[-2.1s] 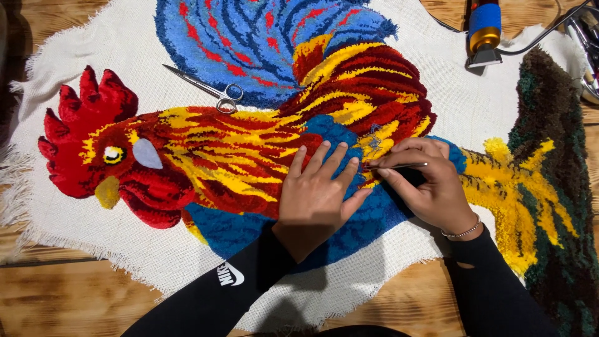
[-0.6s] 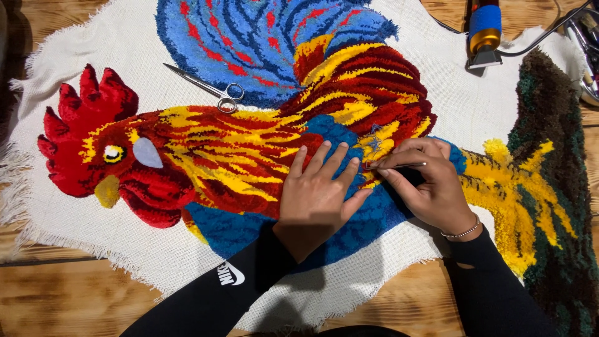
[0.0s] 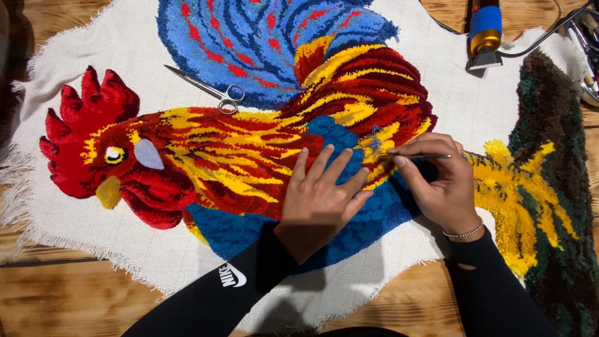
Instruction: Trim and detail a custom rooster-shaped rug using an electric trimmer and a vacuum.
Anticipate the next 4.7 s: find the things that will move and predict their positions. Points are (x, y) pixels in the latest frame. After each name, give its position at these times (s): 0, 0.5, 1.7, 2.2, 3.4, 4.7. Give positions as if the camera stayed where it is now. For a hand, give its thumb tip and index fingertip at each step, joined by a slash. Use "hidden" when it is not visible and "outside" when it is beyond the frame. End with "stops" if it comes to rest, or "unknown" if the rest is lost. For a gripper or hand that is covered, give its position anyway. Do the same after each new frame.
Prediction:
metal tweezers: (416, 155) (398, 167) (409, 153) (398, 167) (395, 163) (431, 136)
left hand: (369, 198)/(364, 169) (370, 198)/(358, 171) (370, 197)/(353, 165) (370, 197)/(353, 165) (371, 197)/(353, 165) (375, 141)/(374, 135)
right hand: (398, 159)/(402, 152) (382, 174)/(384, 165) (395, 158)/(397, 149) (382, 175)/(384, 166) (380, 173)/(382, 164) (414, 141)/(422, 131)

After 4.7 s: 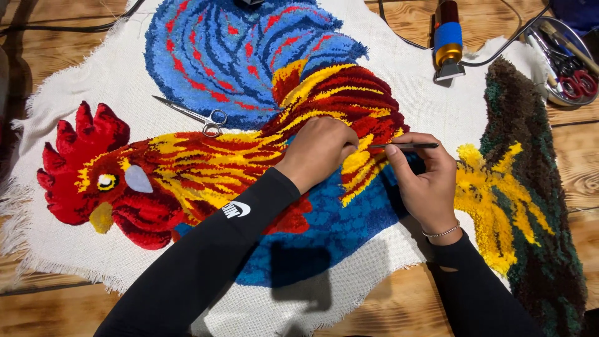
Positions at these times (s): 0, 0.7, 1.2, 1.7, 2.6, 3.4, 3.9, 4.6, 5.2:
metal tweezers: (404, 145) (411, 145) (419, 146) (428, 156) (463, 154) (473, 137) (464, 135) (458, 132) (433, 142)
left hand: (355, 152)/(354, 147) (350, 140)/(348, 136) (348, 156)/(338, 108) (354, 190)/(339, 131) (387, 162)/(369, 98) (398, 144)/(383, 83) (407, 140)/(380, 81) stops
right hand: (389, 150)/(396, 141) (395, 149)/(400, 139) (399, 147)/(405, 137) (412, 161)/(415, 150) (445, 157)/(457, 149) (454, 140)/(459, 132) (447, 137)/(452, 130) (443, 136)/(448, 127) (418, 150)/(421, 144)

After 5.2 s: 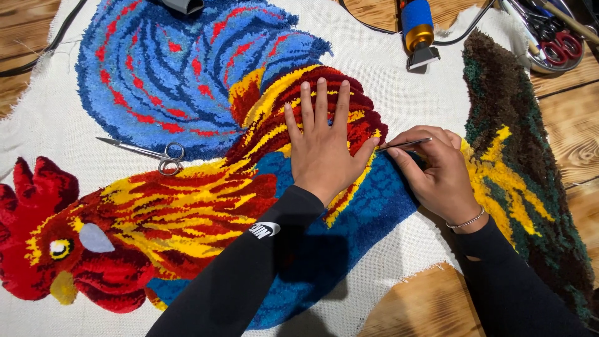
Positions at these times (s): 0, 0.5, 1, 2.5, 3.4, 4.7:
metal tweezers: (405, 144) (420, 136) (405, 146) (424, 129) (411, 141) (413, 140)
right hand: (391, 155)/(393, 147) (403, 143)/(403, 137) (389, 155)/(392, 149) (407, 132)/(411, 126) (393, 149)/(395, 144) (396, 145)/(401, 139)

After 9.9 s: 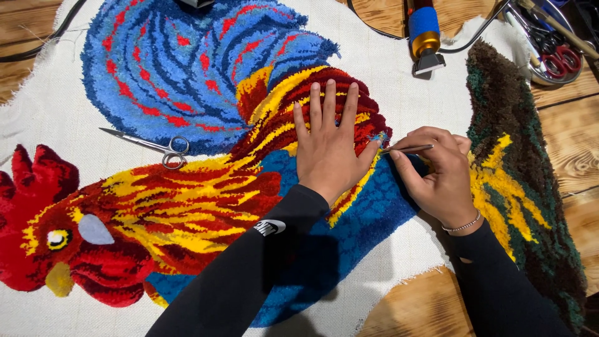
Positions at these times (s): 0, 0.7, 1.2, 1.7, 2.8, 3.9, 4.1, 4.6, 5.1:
metal tweezers: (407, 149) (409, 149) (416, 140) (437, 135) (423, 141) (420, 139) (414, 145) (402, 152) (404, 151)
small clump of teal yarn fibers: (380, 139) (380, 139) (376, 135) hidden (342, 118) stops
left hand: (376, 143)/(352, 84) (376, 142)/(352, 84) (370, 137)/(354, 88) (385, 147)/(386, 138) (376, 149)/(354, 101) stops
right hand: (393, 156)/(396, 151) (395, 155)/(397, 150) (402, 142)/(404, 135) (422, 137)/(427, 129) (407, 145)/(410, 137) (399, 143)/(401, 138) (396, 148)/(400, 142) (388, 159)/(390, 154) (390, 156)/(393, 151)

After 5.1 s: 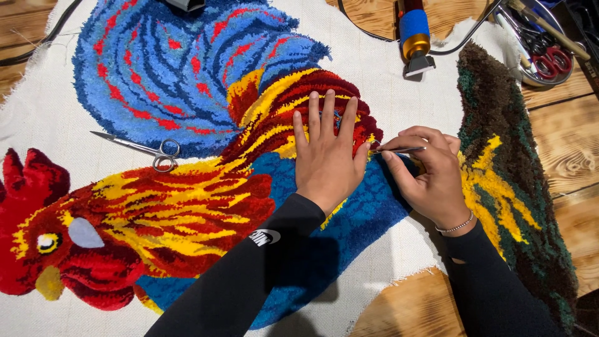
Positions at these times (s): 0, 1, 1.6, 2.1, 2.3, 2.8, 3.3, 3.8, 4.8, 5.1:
metal tweezers: (399, 151) (396, 151) (399, 149) (411, 139) (406, 144) (397, 149) (406, 139) (394, 151) (433, 128) (433, 130)
left hand: (366, 146)/(351, 98) (366, 146)/(350, 99) (365, 146)/(350, 99) (365, 146)/(350, 99) (365, 146)/(349, 98) (364, 146)/(350, 98) (364, 146)/(350, 99) (364, 146)/(349, 98) (375, 144)/(377, 136) (347, 115)/(342, 109)
right hand: (385, 156)/(387, 150) (384, 156)/(385, 153) (385, 154)/(388, 150) (392, 143)/(392, 138) (389, 148)/(391, 143) (384, 156)/(385, 153) (392, 142)/(392, 137) (382, 159)/(382, 153) (418, 130)/(421, 124) (417, 131)/(420, 125)

